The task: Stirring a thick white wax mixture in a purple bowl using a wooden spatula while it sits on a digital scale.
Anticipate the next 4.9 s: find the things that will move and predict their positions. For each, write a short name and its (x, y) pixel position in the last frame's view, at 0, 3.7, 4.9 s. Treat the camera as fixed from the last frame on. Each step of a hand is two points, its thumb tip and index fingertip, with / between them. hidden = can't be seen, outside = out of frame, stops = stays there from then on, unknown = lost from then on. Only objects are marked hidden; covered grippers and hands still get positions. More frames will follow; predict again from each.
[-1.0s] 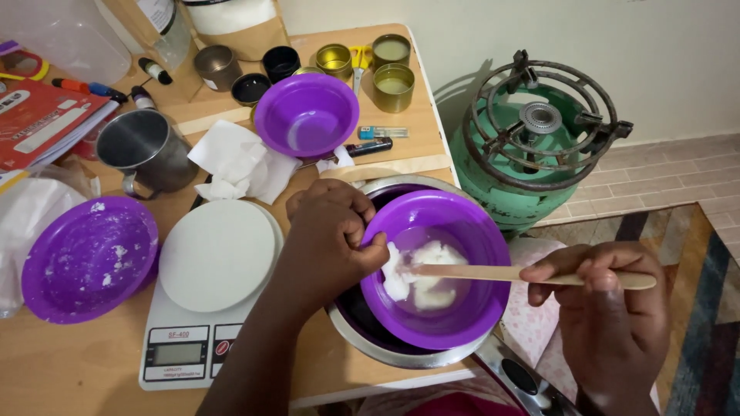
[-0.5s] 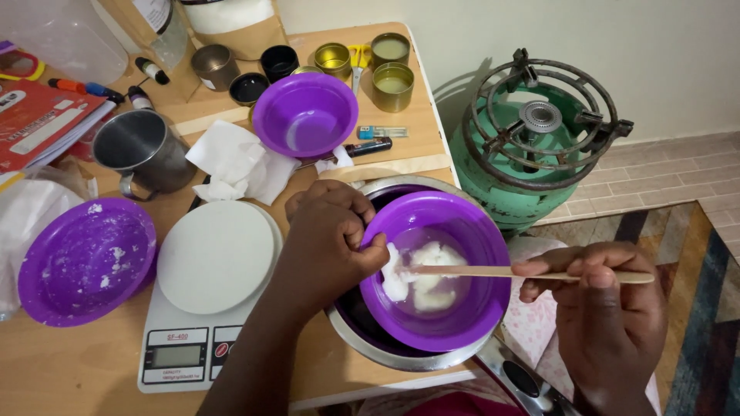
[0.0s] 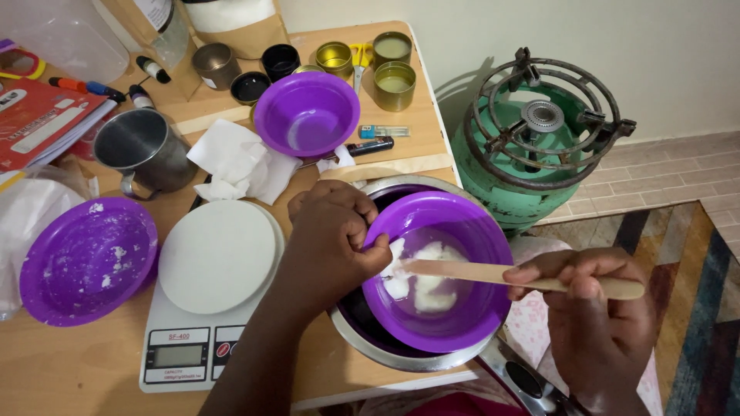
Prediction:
wooden spatula: (520, 276) (516, 257) (515, 292)

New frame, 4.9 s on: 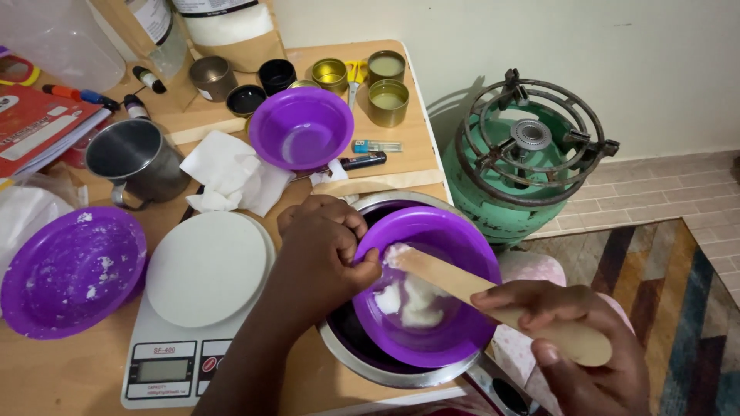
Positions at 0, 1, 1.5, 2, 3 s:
wooden spatula: (499, 300) (568, 327) (524, 339) (533, 321) (505, 338)
right hand: (541, 340)/(528, 326) (641, 342)/(591, 325) (549, 361)/(507, 329) (580, 346)/(544, 314) (549, 382)/(520, 354)

